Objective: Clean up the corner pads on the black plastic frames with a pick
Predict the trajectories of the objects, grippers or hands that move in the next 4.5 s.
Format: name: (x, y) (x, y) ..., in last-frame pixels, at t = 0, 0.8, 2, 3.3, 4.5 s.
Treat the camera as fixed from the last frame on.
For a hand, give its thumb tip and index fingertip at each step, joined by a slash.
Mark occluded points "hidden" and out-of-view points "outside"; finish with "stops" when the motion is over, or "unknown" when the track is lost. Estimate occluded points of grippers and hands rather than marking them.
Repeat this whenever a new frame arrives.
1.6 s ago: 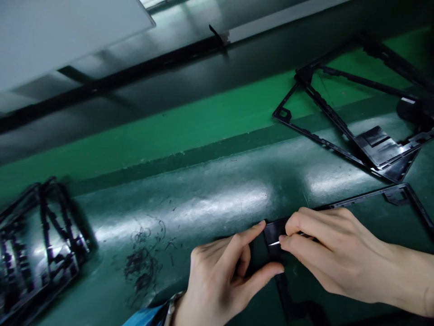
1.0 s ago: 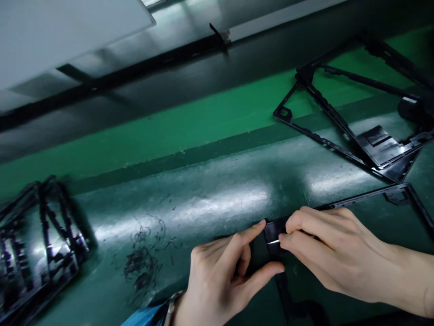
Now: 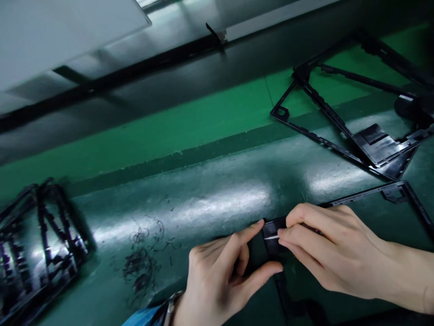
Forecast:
metal pick with pink handle: (277, 236) (275, 244) (277, 246) (278, 249) (278, 253)
left hand: (277, 263)/(262, 224) (280, 269)/(262, 223) (279, 270)/(262, 225) (286, 280)/(264, 226) (284, 276)/(264, 227)
right hand: (295, 232)/(289, 245) (299, 239)/(289, 255) (299, 239)/(289, 258) (300, 240)/(292, 260) (300, 243)/(292, 264)

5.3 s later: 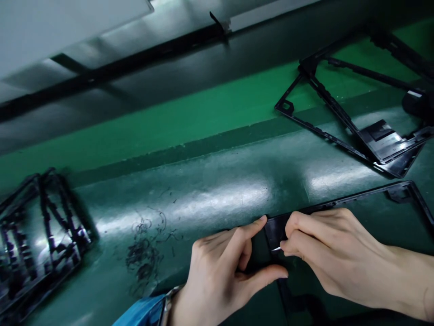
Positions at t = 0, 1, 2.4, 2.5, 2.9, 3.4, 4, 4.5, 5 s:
black plastic frame with corner pad: (276, 229) (276, 229) (277, 229) (277, 229) (280, 231) (284, 232) outside outside outside
metal pick with pink handle: (280, 248) (279, 248) (280, 246) (280, 247) (287, 215) (314, 223) hidden hidden hidden
left hand: (285, 270)/(264, 222) (285, 269)/(265, 223) (285, 270)/(266, 222) (286, 270)/(266, 223) (287, 267)/(267, 221) (259, 237)/(263, 240) (358, 284)/outside (348, 277)/(322, 322) (334, 272)/(322, 304)
right hand: (299, 238)/(300, 260) (300, 237)/(300, 259) (302, 236)/(297, 258) (303, 236)/(299, 258) (296, 228)/(287, 220) (305, 224)/(317, 239) unknown

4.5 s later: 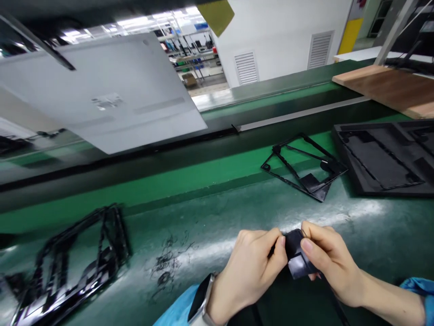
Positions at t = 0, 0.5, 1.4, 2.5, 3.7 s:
black plastic frame with corner pad: (297, 254) (294, 255) (294, 252) (293, 242) (288, 242)
left hand: (281, 238)/(270, 259) (280, 243)/(275, 261) (275, 248)/(281, 260) (276, 238)/(280, 254) (268, 224)/(275, 234)
right hand: (299, 237)/(311, 261) (293, 243)/(308, 263) (297, 237)/(315, 260) (301, 208)/(295, 212) (290, 248)/(316, 270)

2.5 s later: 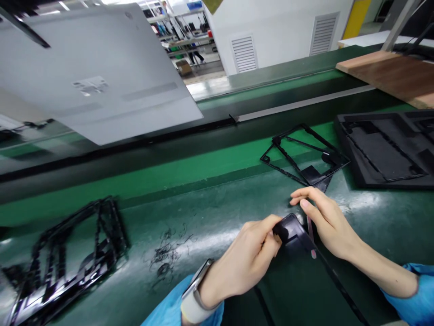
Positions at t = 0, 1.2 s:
left hand: (276, 230)/(279, 247) (268, 217)/(275, 226)
right hand: (302, 200)/(296, 205) (290, 241)/(316, 262)

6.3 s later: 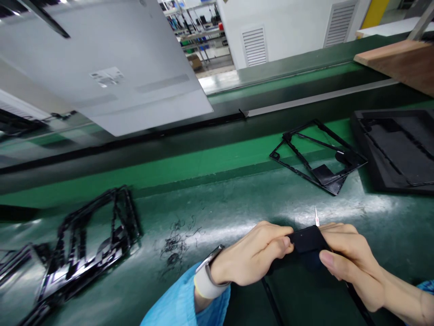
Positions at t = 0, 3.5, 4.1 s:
black plastic frame with corner pad: (309, 244) (267, 212) (264, 216)
metal pick with pink handle: (317, 222) hidden (263, 226)
left hand: (291, 238)/(276, 255) (266, 267)/(260, 210) (265, 268)/(257, 206)

